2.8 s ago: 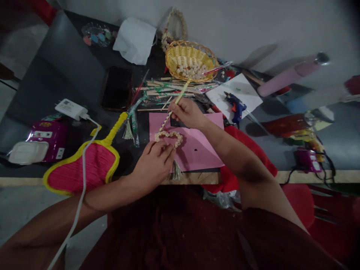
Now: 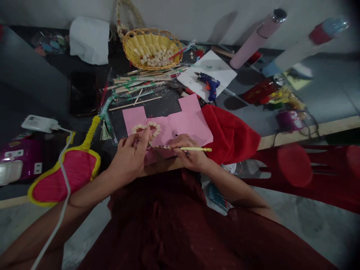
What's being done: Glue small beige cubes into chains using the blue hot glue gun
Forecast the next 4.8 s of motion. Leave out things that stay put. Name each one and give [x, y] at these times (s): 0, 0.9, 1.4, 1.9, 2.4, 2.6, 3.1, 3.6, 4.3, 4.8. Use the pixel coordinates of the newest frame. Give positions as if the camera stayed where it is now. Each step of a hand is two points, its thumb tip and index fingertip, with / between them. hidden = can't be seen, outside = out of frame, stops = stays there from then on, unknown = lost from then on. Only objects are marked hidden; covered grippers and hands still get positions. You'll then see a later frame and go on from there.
beige cube ring with tassel: [146, 132] [145, 132] [144, 133] [144, 130] [134, 51] [102, 48] [104, 61] [108, 61] stops
yellow patterned pen: [183, 149] [174, 179] [162, 138] [152, 137] [145, 50] [108, 53] [106, 62] [144, 94] [156, 94] [156, 94]
red pen in clear wrapper: [182, 49] [182, 49] [182, 49] [182, 49] [182, 49] [182, 49] [182, 49] [182, 49] [182, 49] [180, 61]
left hand: [140, 153]/[148, 126] [141, 153]/[149, 126] [121, 120]/[123, 93] [128, 127]/[132, 98] [116, 108]/[107, 87] [117, 109]/[109, 90] [119, 112]/[117, 94] [123, 112]/[120, 95] [122, 113]/[120, 96] [121, 112]/[116, 94]
right hand: [174, 150]/[170, 149] [164, 168]/[161, 169] [171, 134]/[162, 129] [160, 135]/[153, 132] [151, 65]/[149, 64] [121, 61]/[123, 60] [117, 64]/[114, 59] [155, 94]/[151, 94] [171, 67]/[169, 66] [170, 69]/[168, 68]

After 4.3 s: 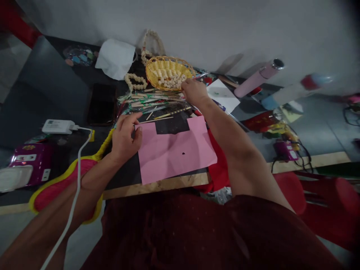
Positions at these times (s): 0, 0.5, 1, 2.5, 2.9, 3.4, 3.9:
yellow wicker basket: [170, 73] [169, 73] [162, 94] stops
red pen in clear wrapper: [200, 76] [197, 87] [195, 99] [196, 101] [196, 101] [191, 97] [205, 91]
right hand: [186, 90]/[184, 88] [187, 94]/[185, 92] [179, 111]/[174, 110] [231, 153]/[230, 144] [238, 148]/[233, 141] [178, 102]/[174, 101] [208, 91]/[204, 92]

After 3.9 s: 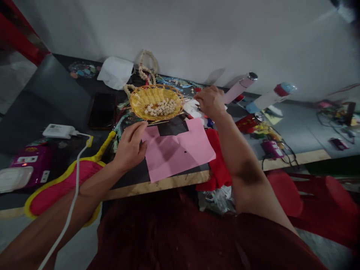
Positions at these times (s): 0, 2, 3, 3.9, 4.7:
red pen in clear wrapper: [194, 98] [212, 117] stops
red cloth: [219, 161] [289, 151] [254, 157] [247, 162] [242, 148]
pink paper sheet: [178, 151] [178, 151] [176, 159] [174, 162] [174, 162]
left hand: [146, 140]/[148, 122] [156, 160]/[163, 149] [148, 159]/[159, 147] unknown
right hand: [197, 98]/[194, 100] [322, 143]/[332, 134] [223, 164]/[218, 163] [228, 129]/[225, 135] [172, 105]/[164, 102]

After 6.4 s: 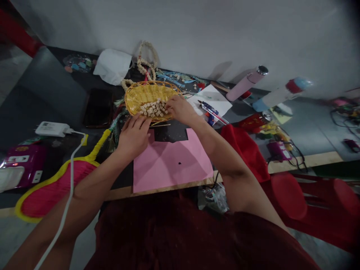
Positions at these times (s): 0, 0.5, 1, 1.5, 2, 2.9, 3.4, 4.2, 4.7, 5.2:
small beige cube: hidden hidden hidden hidden [174, 71] [185, 132] [155, 147] stops
left hand: [148, 133]/[151, 120] [148, 133]/[151, 120] [147, 132]/[152, 121] [147, 132]/[150, 117] [146, 132]/[151, 117] [171, 186]/[176, 178] [166, 183]/[171, 172] [147, 159]/[147, 161] [146, 154]/[148, 155] [151, 162]/[153, 164]
right hand: [169, 110]/[164, 111] [160, 113]/[162, 111] [162, 112]/[162, 112] [152, 103]/[149, 102] [174, 69]/[169, 71] [188, 135]/[183, 133] [157, 147]/[154, 146] stops

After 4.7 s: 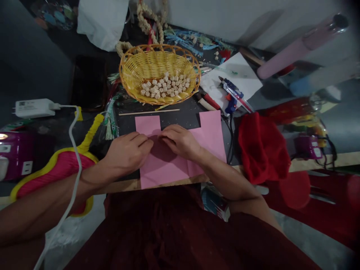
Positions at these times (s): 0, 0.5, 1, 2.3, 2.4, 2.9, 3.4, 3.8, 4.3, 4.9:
small beige cube: [159, 137] [158, 139] [158, 137] [160, 136] [160, 136] [162, 133] [166, 133] [161, 139] [163, 137] [160, 138]
left hand: [148, 147]/[150, 147] [154, 156]/[156, 157] [149, 148]/[156, 143] [145, 142]/[145, 142] [145, 142]/[144, 143] [145, 142]/[145, 143] [145, 142]/[145, 142] [146, 143]/[146, 143] [149, 148]/[152, 146] [149, 150]/[150, 148]
right hand: [162, 138]/[158, 138] [160, 139]/[158, 139] [165, 138]/[158, 139] [162, 138]/[158, 138] [161, 139]/[158, 138] [165, 135]/[162, 132] [166, 136]/[166, 133] [162, 140]/[163, 140] stops

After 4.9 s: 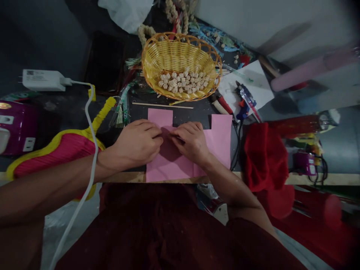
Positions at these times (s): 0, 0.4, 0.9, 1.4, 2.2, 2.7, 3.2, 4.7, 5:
left hand: [160, 144]/[160, 142] [160, 144]/[159, 143] [160, 144]/[158, 144] [158, 145]/[157, 145] [157, 140]/[162, 137] [158, 137]/[164, 136] [153, 129]/[156, 131] [156, 132]/[157, 134] [159, 134]/[163, 133]

